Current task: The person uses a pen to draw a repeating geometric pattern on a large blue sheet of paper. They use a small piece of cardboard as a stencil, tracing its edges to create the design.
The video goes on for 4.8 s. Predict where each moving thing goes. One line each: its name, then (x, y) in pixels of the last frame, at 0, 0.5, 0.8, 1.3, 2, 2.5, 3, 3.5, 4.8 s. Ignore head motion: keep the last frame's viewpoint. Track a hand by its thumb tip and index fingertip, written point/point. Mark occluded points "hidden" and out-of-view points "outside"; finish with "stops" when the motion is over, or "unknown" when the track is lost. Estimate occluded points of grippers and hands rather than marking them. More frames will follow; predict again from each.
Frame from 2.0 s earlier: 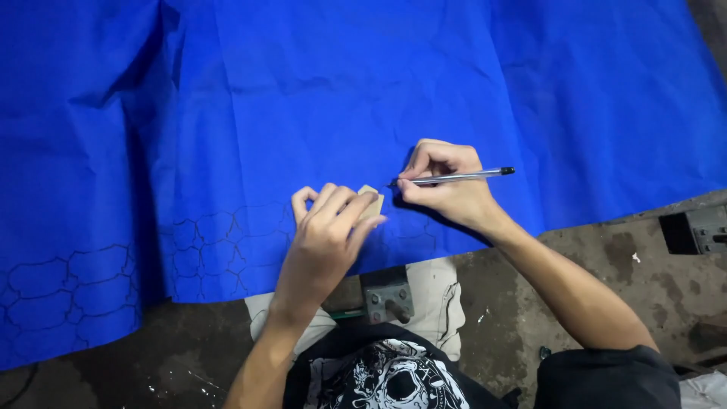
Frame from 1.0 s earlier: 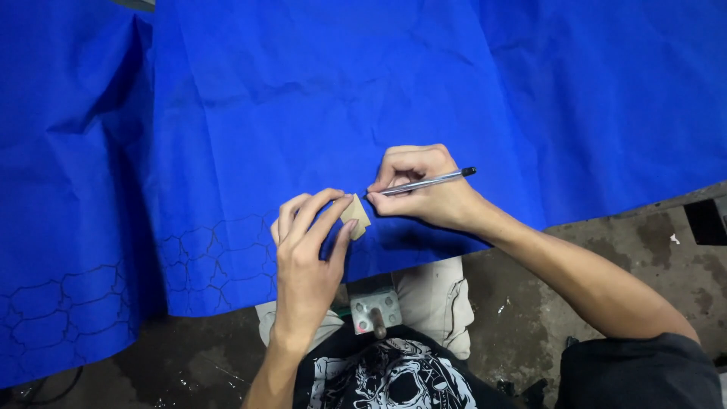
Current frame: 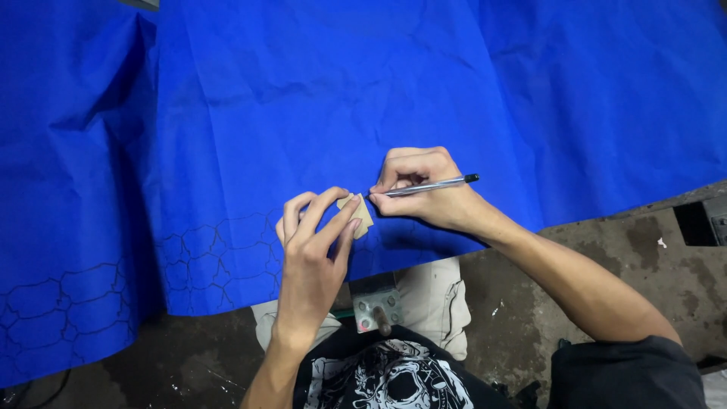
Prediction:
small cardboard stencil: (357, 216) (357, 215) (357, 215) (358, 215) (357, 215) (358, 214) (357, 215) (356, 215) (328, 224)
left hand: (358, 219)/(359, 201) (359, 219)/(360, 203) (359, 219)/(360, 203) (360, 218)/(360, 202) (361, 219)/(360, 202) (360, 220)/(360, 202) (360, 220)/(359, 202) (358, 220)/(359, 202) (331, 229)/(328, 212)

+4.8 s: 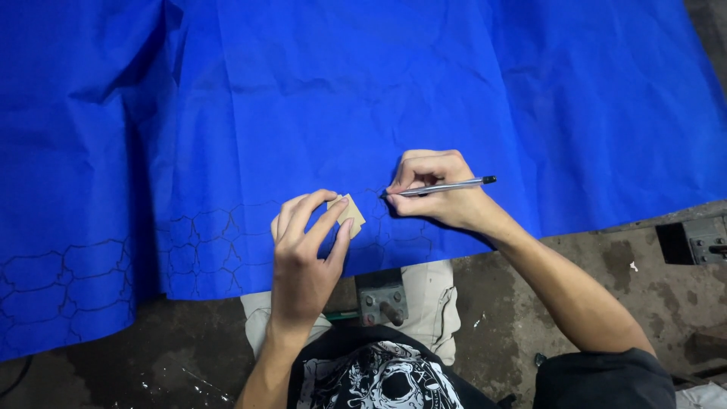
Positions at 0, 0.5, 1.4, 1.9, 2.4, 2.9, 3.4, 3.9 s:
clear ballpoint pen: (438, 187) (450, 180) (455, 205) (454, 215) (450, 218) stops
small cardboard stencil: (348, 215) (349, 216) (372, 235) (379, 232) stops
left hand: (350, 220)/(349, 203) (350, 220)/(350, 204) (377, 240)/(376, 226) (381, 238)/(381, 225) stops
right hand: (383, 195)/(396, 199) (396, 194)/(407, 192) (399, 219)/(412, 217) (396, 227)/(413, 230) (396, 231)/(412, 234) (394, 231)/(416, 234) (393, 226)/(418, 232) (392, 224)/(412, 231)

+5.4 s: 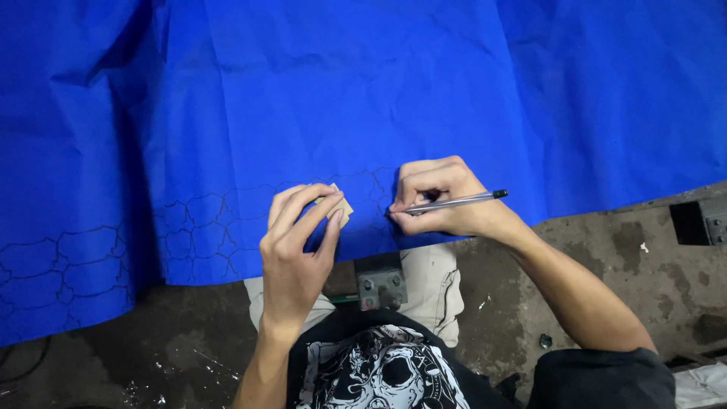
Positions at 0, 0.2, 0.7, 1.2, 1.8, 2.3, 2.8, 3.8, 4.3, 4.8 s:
clear ballpoint pen: (446, 203) (448, 202) (444, 202) (486, 162) (458, 207) (448, 211) (442, 214) (442, 218) stops
small cardboard stencil: (338, 207) (338, 207) (338, 207) (347, 216) (360, 209) stops
left hand: (339, 209)/(344, 196) (340, 208)/(343, 197) (339, 209)/(342, 199) (366, 234)/(360, 212) (379, 248)/(374, 217) (372, 248)/(369, 211) (374, 254)/(369, 211) stops
right hand: (387, 212)/(412, 218) (388, 216)/(413, 220) (384, 211)/(406, 218) (430, 135)/(437, 159) (404, 222)/(407, 213) (388, 239)/(399, 234) (384, 237)/(398, 235) (386, 236)/(402, 239) (388, 237)/(414, 242) (390, 239)/(417, 242)

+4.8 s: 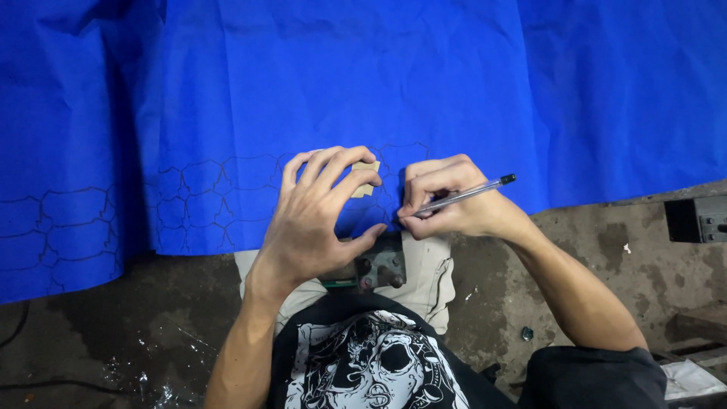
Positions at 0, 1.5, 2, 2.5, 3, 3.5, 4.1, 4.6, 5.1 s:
right hand: (395, 216)/(424, 220) (395, 205)/(417, 209) (391, 212)/(407, 216) (391, 210)/(417, 214) (393, 208)/(412, 214) (391, 212)/(414, 216) (391, 213)/(411, 218) (397, 214)/(419, 217) (397, 217)/(422, 221)

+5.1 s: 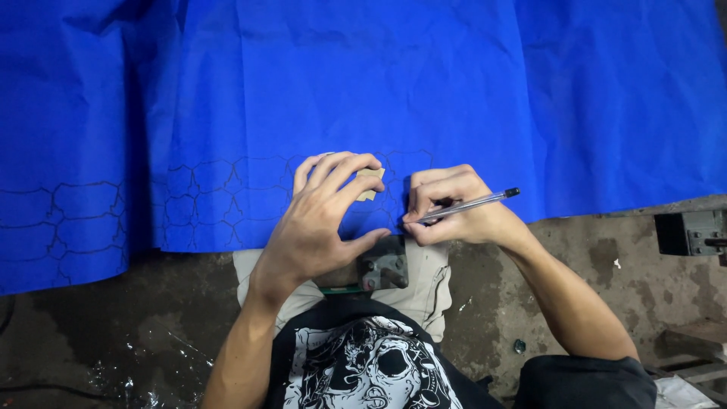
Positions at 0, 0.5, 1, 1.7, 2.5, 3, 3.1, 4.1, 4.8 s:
clear ballpoint pen: (461, 207) (464, 207) (468, 211) (465, 216) (464, 217) (541, 208) (537, 210) (521, 180) (528, 180)
small cardboard stencil: (369, 184) (369, 184) (368, 184) (367, 183) (366, 185) (381, 196) (387, 200) (370, 187) (381, 200)
left hand: (391, 235)/(382, 191) (389, 234)/(382, 192) (389, 234)/(381, 195) (385, 235)/(380, 196) (386, 234)/(378, 197) (387, 216)/(396, 202) (394, 219)/(403, 204) (381, 202)/(381, 176) (400, 242)/(403, 194)
right hand: (402, 219)/(426, 224) (405, 219)/(430, 225) (408, 221)/(429, 226) (403, 225)/(427, 230) (402, 228)/(425, 233) (501, 179)/(502, 201) (491, 186)/(495, 209) (466, 173)/(480, 179) (490, 149)/(467, 157)

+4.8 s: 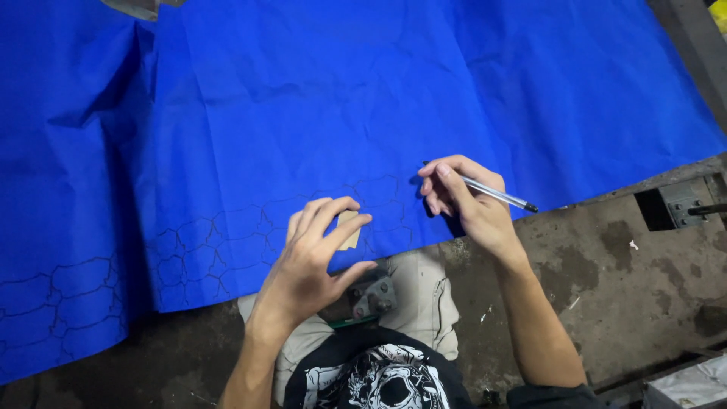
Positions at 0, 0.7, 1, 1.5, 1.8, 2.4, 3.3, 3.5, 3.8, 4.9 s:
clear ballpoint pen: (480, 187) (495, 193) (483, 217) (486, 222) (480, 226) (468, 222) (433, 222) (436, 220) (431, 214) (426, 202)
small cardboard stencil: (349, 229) (419, 220) (428, 222) (430, 223) (424, 214) (422, 209) (392, 211) (393, 212) (387, 209) (384, 207)
large blue sheet: (334, 134) (334, 134) (334, 134) (334, 134) (334, 134) (341, 134) (315, 136) (313, 134) (281, 144) (273, 157)
left hand: (375, 266)/(367, 220) (416, 235)/(436, 206) (415, 231)/(438, 222) (414, 257)/(423, 223) (406, 244)/(407, 243) (341, 237)/(359, 209) (241, 245)/(257, 224) (227, 277)/(244, 216) (185, 293)/(182, 243) (355, 271)/(336, 198)
right hand: (439, 165)/(422, 175) (459, 161)/(433, 161) (433, 205)/(430, 194) (438, 209)/(437, 202) (431, 216)/(427, 202) (428, 209)/(423, 200) (398, 211)/(387, 196) (398, 208)/(387, 197) (392, 204)/(381, 194) (390, 191)/(381, 183)

